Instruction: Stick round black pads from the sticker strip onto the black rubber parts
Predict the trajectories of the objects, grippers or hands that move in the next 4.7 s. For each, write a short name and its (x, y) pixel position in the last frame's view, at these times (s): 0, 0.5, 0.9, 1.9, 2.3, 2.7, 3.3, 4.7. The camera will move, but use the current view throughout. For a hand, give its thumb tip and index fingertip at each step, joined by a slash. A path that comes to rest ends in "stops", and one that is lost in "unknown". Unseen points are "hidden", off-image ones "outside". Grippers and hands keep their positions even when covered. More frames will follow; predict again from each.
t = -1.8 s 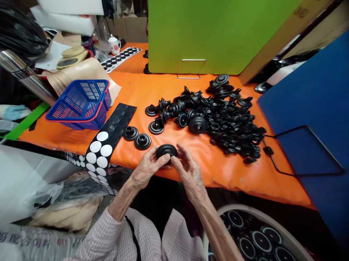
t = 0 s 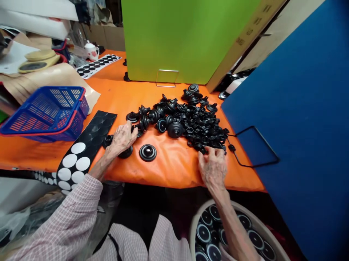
black round rubber disc: (137, 131) (136, 153) (134, 166) (141, 168) (143, 168) (143, 168) (140, 170) (146, 164)
small black ring nut: hidden (185, 158) (162, 166) (150, 171) hidden hidden hidden hidden
left hand: (137, 130)/(135, 132) (136, 147)/(136, 147) (141, 169)/(133, 156) (147, 176)/(141, 161) (147, 174)/(144, 160) (146, 176)/(145, 163) (140, 169)/(146, 162) (150, 174)/(150, 160)
right hand: (202, 153)/(203, 149) (183, 160)/(185, 156) (163, 168)/(163, 162) (148, 175)/(147, 166) (150, 171)/(152, 160) (146, 171)/(147, 167) (144, 176)/(141, 167) (150, 170)/(151, 162)

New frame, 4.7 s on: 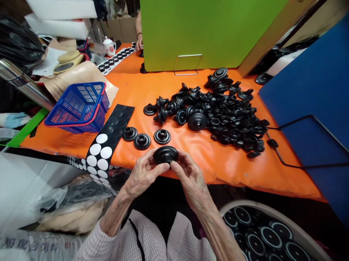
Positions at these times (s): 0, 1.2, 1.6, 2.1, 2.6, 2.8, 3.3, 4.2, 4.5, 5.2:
black round rubber disc: (165, 155) (168, 161) (163, 159) (166, 146) (148, 142) stops
black round rubber disc: hidden hidden hidden hidden (166, 113) (171, 121) (192, 158) (164, 157) (170, 159) (172, 158)
small black ring nut: hidden hidden hidden hidden hidden hidden hidden (205, 149) (192, 157) hidden
left hand: (170, 165)/(169, 151) (171, 170)/(168, 159) (159, 151)/(167, 153) (153, 144)/(151, 137) (149, 122)/(151, 120) (149, 122)/(151, 120) (193, 150)/(186, 152) (165, 151)/(163, 152) (174, 156)/(172, 153) (179, 163)/(176, 153)
right hand: (171, 160)/(171, 153) (171, 168)/(171, 158) (173, 161)/(173, 151) (168, 143)/(170, 140) (160, 117)/(161, 120) (177, 117)/(177, 125) (217, 143)/(211, 146) (206, 152)/(204, 148) (194, 161)/(191, 152) (183, 167)/(183, 153)

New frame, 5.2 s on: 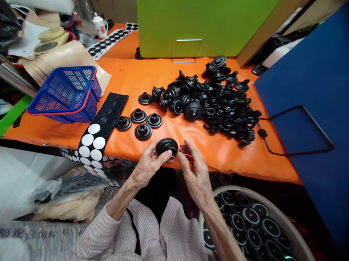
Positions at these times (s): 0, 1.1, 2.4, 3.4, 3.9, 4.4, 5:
black round rubber disc: (167, 147) (165, 152) (165, 137) (164, 147) (166, 147) (158, 129) (157, 128)
black round rubber disc: hidden hidden hidden hidden hidden (180, 103) (171, 140)
left hand: (173, 152)/(171, 143) (166, 150)/(169, 148) (167, 138)/(166, 132) (166, 143)/(169, 141) (168, 141)/(171, 142) (154, 125)/(154, 121) (169, 134)/(175, 138)
right hand: (177, 155)/(178, 142) (165, 154)/(167, 150) (170, 145)/(174, 133) (176, 147)/(175, 134) (168, 146)/(169, 141) (176, 110)/(174, 109) (198, 134)/(192, 137)

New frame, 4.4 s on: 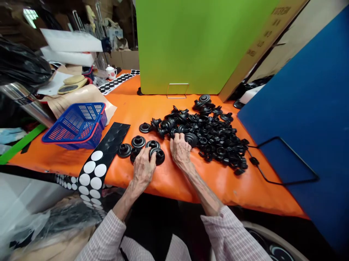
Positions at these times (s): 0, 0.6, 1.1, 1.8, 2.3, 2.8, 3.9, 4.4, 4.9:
black round rubber disc: (176, 133) (169, 169) (166, 173) (169, 175) (170, 174) (169, 177) (164, 176) (168, 157) (168, 159)
black round rubber disc: (145, 128) (145, 128) (145, 128) (145, 128) (145, 128) (145, 128) (145, 128) (147, 128) (142, 121)
small black ring nut: hidden hidden (202, 168) (179, 177) hidden hidden hidden hidden hidden
left hand: (154, 153)/(153, 148) (167, 163)/(173, 166) (166, 168)/(168, 171) (173, 174)/(174, 169) (177, 182)/(176, 172) (170, 178)/(174, 172) (169, 176)/(171, 174) (146, 126)/(143, 121) (143, 117)/(142, 118)
right hand: (173, 139)/(171, 138) (193, 163)/(188, 166) (205, 166)/(205, 173) (177, 182)/(175, 172) (178, 181)/(177, 170) (176, 180)/(173, 173) (166, 181)/(168, 173) (170, 159)/(172, 152) (204, 154)/(201, 156)

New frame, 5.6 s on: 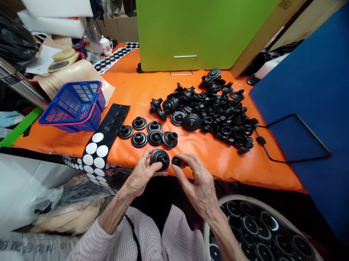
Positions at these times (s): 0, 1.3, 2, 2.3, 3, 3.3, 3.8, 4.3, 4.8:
black round rubber disc: (160, 159) (166, 161) (161, 161) (163, 160) (164, 153) (141, 122) stops
black round rubber disc: (191, 123) (191, 123) (191, 123) (191, 123) (191, 123) (191, 123) (191, 123) (195, 124) (183, 155)
small black ring nut: hidden hidden hidden hidden hidden (206, 129) (203, 135) (203, 134) (203, 132)
left hand: (165, 161)/(160, 151) (170, 168)/(168, 155) (162, 160)/(166, 155) (164, 158)/(166, 154) (165, 151)/(166, 146) (140, 118)/(139, 113) (146, 119)/(145, 116) (187, 138)/(184, 141) (184, 151)/(187, 147)
right hand: (177, 165)/(175, 156) (169, 166)/(170, 158) (168, 166)/(167, 148) (163, 162)/(167, 159) (167, 159)/(170, 150) (205, 135)/(206, 127) (201, 133)/(202, 133) (204, 123)/(201, 123) (179, 165)/(185, 147)

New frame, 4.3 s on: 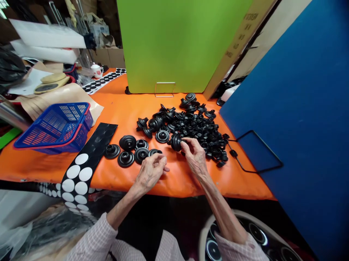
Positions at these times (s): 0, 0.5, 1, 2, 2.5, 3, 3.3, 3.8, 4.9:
black round rubber disc: (177, 142) (167, 174) (151, 180) (152, 173) (153, 174) (152, 173) (152, 174) (150, 173) (148, 175)
black round rubber disc: hidden (174, 176) (164, 180) (165, 151) stops
left hand: (169, 157)/(168, 159) (166, 170)/(170, 165) (155, 182)/(159, 172) (152, 170)/(153, 168) (158, 179)/(156, 170) (154, 181)/(155, 169) (154, 183)/(153, 169) (152, 183)/(150, 171) (147, 180)/(148, 169)
right hand: (183, 142)/(181, 141) (162, 185)/(168, 165) (156, 183)/(166, 172) (160, 182)/(159, 172) (161, 184)/(160, 169) (156, 179)/(157, 173) (156, 181)/(156, 173) (154, 181)/(154, 170) (151, 182)/(153, 169)

